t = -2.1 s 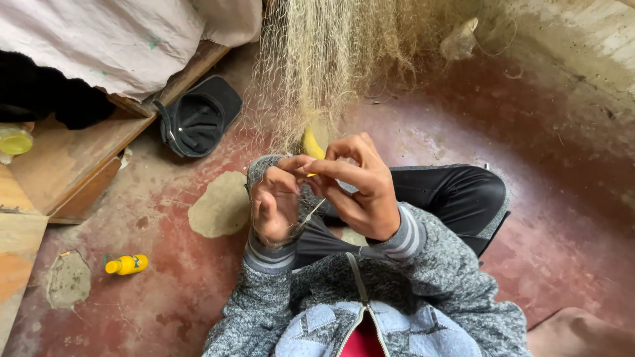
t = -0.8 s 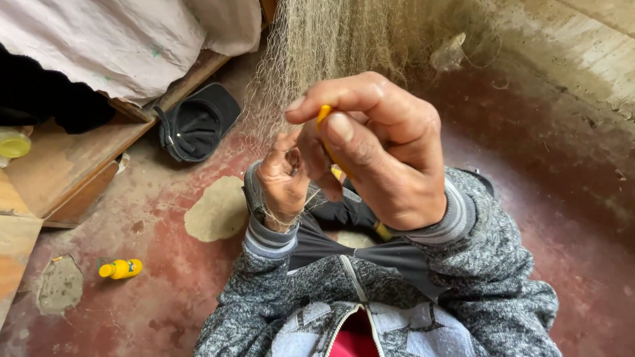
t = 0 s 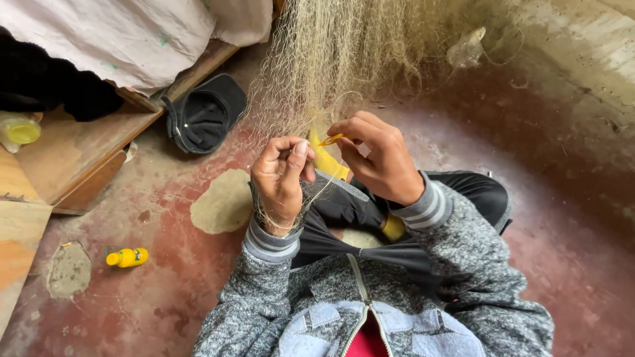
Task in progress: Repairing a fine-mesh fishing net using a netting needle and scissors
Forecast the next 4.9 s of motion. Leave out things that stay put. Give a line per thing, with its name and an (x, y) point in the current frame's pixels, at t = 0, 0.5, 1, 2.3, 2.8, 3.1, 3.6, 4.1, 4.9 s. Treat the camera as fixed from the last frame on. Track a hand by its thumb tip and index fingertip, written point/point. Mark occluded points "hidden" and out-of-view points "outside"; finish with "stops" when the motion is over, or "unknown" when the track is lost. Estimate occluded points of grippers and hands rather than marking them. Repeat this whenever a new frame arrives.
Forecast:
yellow netting needle: (333, 139) (323, 142) (314, 150) (345, 113) (362, 98) (375, 120) (370, 116) (353, 110) (349, 106)
fine-mesh fishing net: (322, 64) (325, 65) (325, 64) (304, 69) (299, 76) (297, 78) (291, 82) (282, 85) (284, 86)
left hand: (301, 143)/(307, 144) (303, 144)/(310, 143) (311, 148)/(318, 146) (301, 168)/(286, 151) (294, 174)/(278, 160) (290, 170)/(271, 158) (294, 175)/(273, 163) (291, 180)/(270, 167) (290, 179)/(269, 165)
right hand: (339, 138)/(328, 132) (328, 142)/(322, 134) (322, 150)/(314, 142) (326, 119)/(315, 116) (337, 102)/(332, 102) (344, 118)/(342, 118) (339, 110)/(336, 114) (330, 101)/(327, 105) (327, 95)/(325, 98)

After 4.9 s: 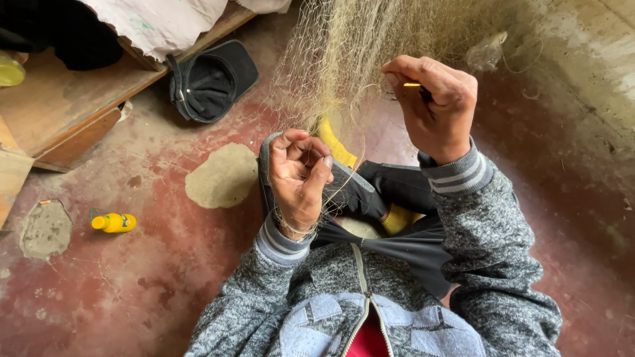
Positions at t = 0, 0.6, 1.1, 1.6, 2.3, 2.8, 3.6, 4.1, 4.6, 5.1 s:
yellow netting needle: (412, 85) (437, 110) (371, 208) (335, 229) (370, 130) (354, 125) (360, 131) (361, 138) (371, 137) (427, 128)
fine-mesh fishing net: (339, 55) (346, 56) (361, 56) (370, 59) (369, 58) (364, 58) (370, 58) (368, 57) (376, 58) (366, 53)
left hand: (327, 158)/(307, 140) (329, 160)/(315, 144) (311, 162)/(331, 173) (346, 166)/(352, 165) (328, 159)/(334, 160) (328, 162)/(333, 163) (322, 158)/(329, 161) (319, 143)/(328, 145) (333, 143)/(338, 147) (324, 146)/(327, 143)
right hand: (390, 70)/(386, 73) (412, 96)/(408, 95) (353, 191)/(346, 191) (335, 210)/(320, 210) (380, 136)/(371, 129) (365, 128)/(353, 122) (363, 131)/(354, 129) (360, 139)/(356, 123) (368, 148)/(360, 142) (421, 136)/(415, 122)

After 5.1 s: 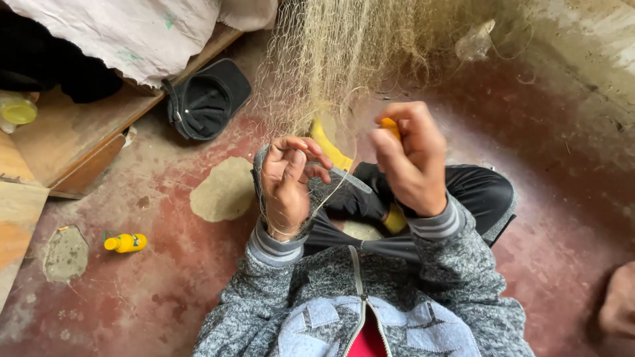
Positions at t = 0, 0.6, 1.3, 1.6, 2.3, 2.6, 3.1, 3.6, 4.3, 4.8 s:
yellow netting needle: (389, 127) (371, 146) (391, 91) (350, 126) (393, 136) (399, 139) (399, 145) (386, 135) (353, 121) hidden
fine-mesh fishing net: (327, 61) (324, 65) (323, 65) (329, 61) (345, 55) (346, 53) (349, 55) (344, 55) (334, 55) (335, 56)
left hand: (297, 153)/(302, 150) (305, 157)/(301, 146) (306, 157)/(305, 151) (304, 148)/(308, 126) (317, 124)/(325, 123) (313, 128)/(322, 139) (314, 141)/(323, 150) (314, 150)/(321, 157) stops
right hand: (384, 135)/(378, 122) (366, 152)/(351, 150) (368, 94)/(359, 95) (338, 130)/(327, 121) (376, 137)/(373, 140) (382, 139)/(379, 141) (381, 145)/(378, 148) (388, 141)/(384, 136) (353, 118)/(347, 117) (331, 145)/(330, 147)

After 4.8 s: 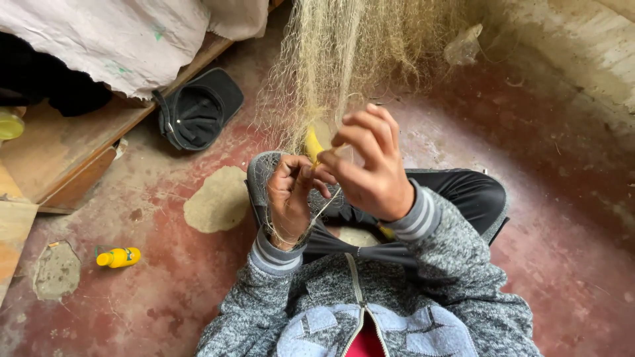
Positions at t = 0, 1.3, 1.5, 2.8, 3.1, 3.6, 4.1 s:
yellow netting needle: hidden (356, 156) (351, 151) (348, 246) (385, 191) (403, 178) (422, 155)
fine-mesh fishing net: (325, 67) (341, 75) (343, 76) (333, 71) (329, 70) (328, 70) (323, 71)
left hand: (306, 166)/(312, 170) (329, 178)/(335, 186) (335, 177)/(338, 183) (313, 170)/(326, 183) (301, 167)/(311, 186) (307, 168)/(309, 180) (306, 170)/(305, 182)
right hand: (324, 159)/(323, 160) (363, 163)/(357, 149) (359, 154)/(353, 141) (347, 231)/(337, 230) (369, 184)/(370, 170) (380, 171)/(373, 167) (397, 145)/(389, 143)

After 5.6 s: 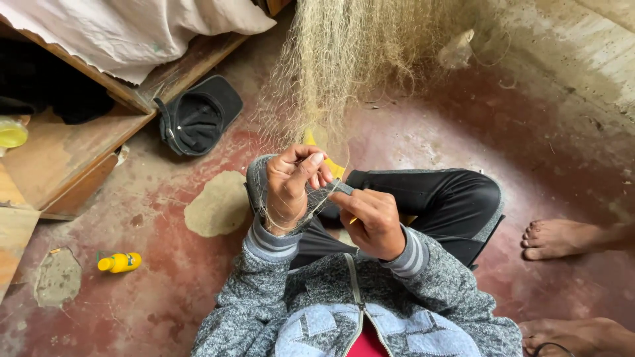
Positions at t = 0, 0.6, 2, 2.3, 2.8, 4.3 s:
yellow netting needle: (353, 220) (374, 213) (381, 156) (376, 158) (405, 220) (317, 141)
left hand: (318, 154)/(325, 156) (311, 145)/(319, 145) (294, 143)/(307, 148) (295, 149)/(309, 155) (292, 149)/(300, 152) (286, 149)/(294, 143)
right hand: (345, 204)/(329, 199) (351, 201)/(341, 197) (357, 151)/(353, 150) (355, 152)/(352, 152) (374, 216)/(365, 208) (327, 141)/(318, 137)

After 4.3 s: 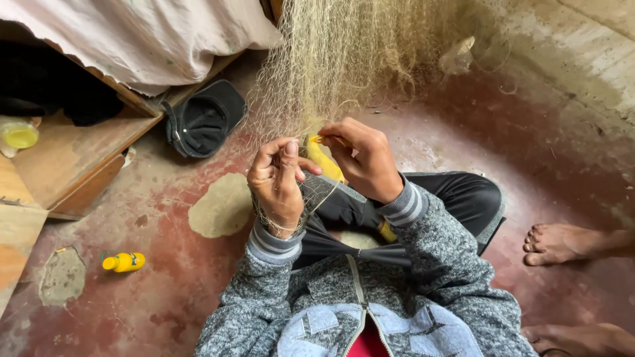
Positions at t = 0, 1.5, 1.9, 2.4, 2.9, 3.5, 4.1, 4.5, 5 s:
yellow netting needle: (319, 140) (328, 145) (343, 156) (343, 144) (343, 135) (341, 183) (383, 172) (382, 265) (385, 238)
fine-mesh fishing net: (325, 69) (325, 69) (324, 70) (327, 70) (325, 70) (331, 69) (324, 64) (317, 57) (316, 43)
left hand: (289, 147)/(296, 142) (305, 144)/(310, 144) (303, 145)/(307, 140) (300, 149)/(303, 133) (304, 150)/(308, 137) (328, 134)/(332, 137) (294, 132)/(308, 129) (256, 140)/(295, 132) (260, 134)/(299, 128)
right hand: (328, 140)/(319, 136) (315, 150)/(309, 135) (346, 153)/(341, 153) (345, 152)/(338, 142) (337, 139)/(327, 131) (345, 178)/(330, 176) (378, 166)/(359, 157) (363, 253)/(333, 243) (412, 221)/(399, 210)

